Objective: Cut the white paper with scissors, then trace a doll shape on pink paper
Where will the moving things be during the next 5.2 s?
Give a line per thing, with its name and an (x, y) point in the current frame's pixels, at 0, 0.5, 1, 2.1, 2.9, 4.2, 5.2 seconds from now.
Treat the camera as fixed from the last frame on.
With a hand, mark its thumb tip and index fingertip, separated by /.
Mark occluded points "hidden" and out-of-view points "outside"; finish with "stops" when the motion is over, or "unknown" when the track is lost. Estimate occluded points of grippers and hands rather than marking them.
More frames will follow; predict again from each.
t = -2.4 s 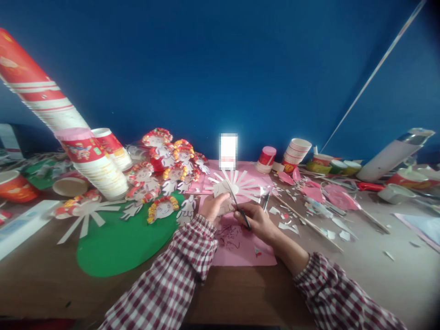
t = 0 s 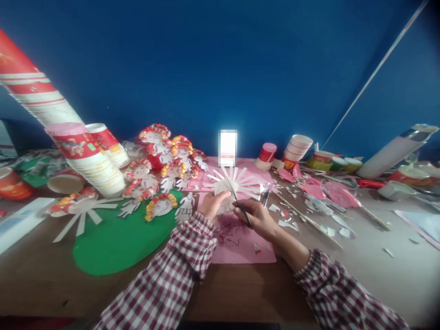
right hand: (234, 211)/(230, 207) (234, 212)/(230, 208) (235, 212)/(232, 210) (234, 214)/(230, 211) (235, 214)/(231, 212) (236, 215)/(233, 214) (235, 217)/(235, 219)

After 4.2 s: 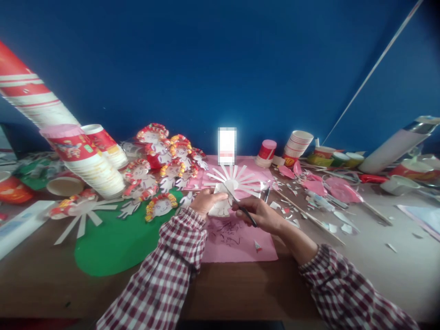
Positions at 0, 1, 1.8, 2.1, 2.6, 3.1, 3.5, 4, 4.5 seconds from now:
right hand: (236, 213)/(233, 213) (235, 215)/(235, 218) (235, 215)/(237, 218) (236, 214)/(238, 218) (237, 213)/(241, 219) (236, 212)/(242, 220) (236, 210)/(242, 219) (236, 209)/(242, 218) (233, 210)/(239, 217)

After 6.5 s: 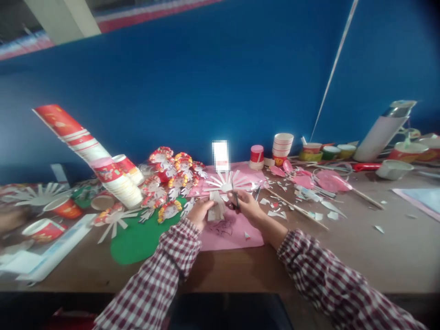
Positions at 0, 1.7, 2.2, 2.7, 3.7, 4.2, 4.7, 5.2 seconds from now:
black-handled scissors: (234, 197) (227, 211) (227, 211) (226, 211) (227, 209) (234, 199) (242, 190) (237, 194)
white paper cutout with radiating strips: (220, 199) (206, 203) (208, 205) (207, 205) (206, 204) (209, 203) (225, 196) (226, 197)
left hand: (220, 202)/(221, 199) (208, 200)/(205, 198) (213, 203)/(210, 202) (213, 202)/(209, 203) (212, 201)/(208, 198) (211, 205)/(210, 202) (220, 202)/(222, 198) (219, 202)/(227, 201)
right hand: (228, 194)/(227, 195) (226, 216)/(221, 218) (226, 217)/(221, 219) (225, 215)/(221, 218) (223, 213)/(224, 219) (228, 202)/(228, 203) (233, 193)/(233, 185) (230, 202)/(227, 191)

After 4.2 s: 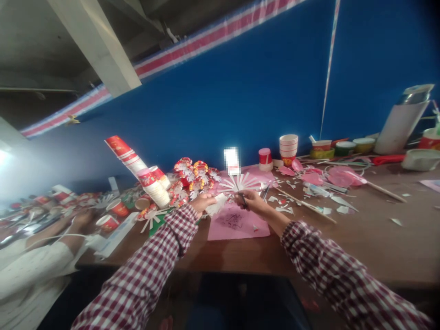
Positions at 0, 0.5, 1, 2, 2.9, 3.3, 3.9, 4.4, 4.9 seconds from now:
black-handled scissors: (240, 195) (248, 188) (243, 191) (247, 181) (237, 193) (236, 191) (235, 195) stops
white paper cutout with radiating strips: (220, 200) (233, 193) (234, 194) (231, 190) (226, 185) stops
left hand: (221, 201)/(221, 199) (229, 199)/(231, 195) (228, 198)/(235, 197) (226, 193)/(226, 189) (226, 189)/(226, 188) (226, 188)/(225, 187) (223, 190)/(223, 190) stops
right hand: (234, 197)/(235, 199) (239, 191)/(240, 185) (237, 198)/(235, 190) (239, 189)/(243, 180) (229, 193)/(234, 187) (229, 195)/(232, 189) (230, 200)/(230, 193) (231, 202)/(229, 200) (231, 201)/(229, 198)

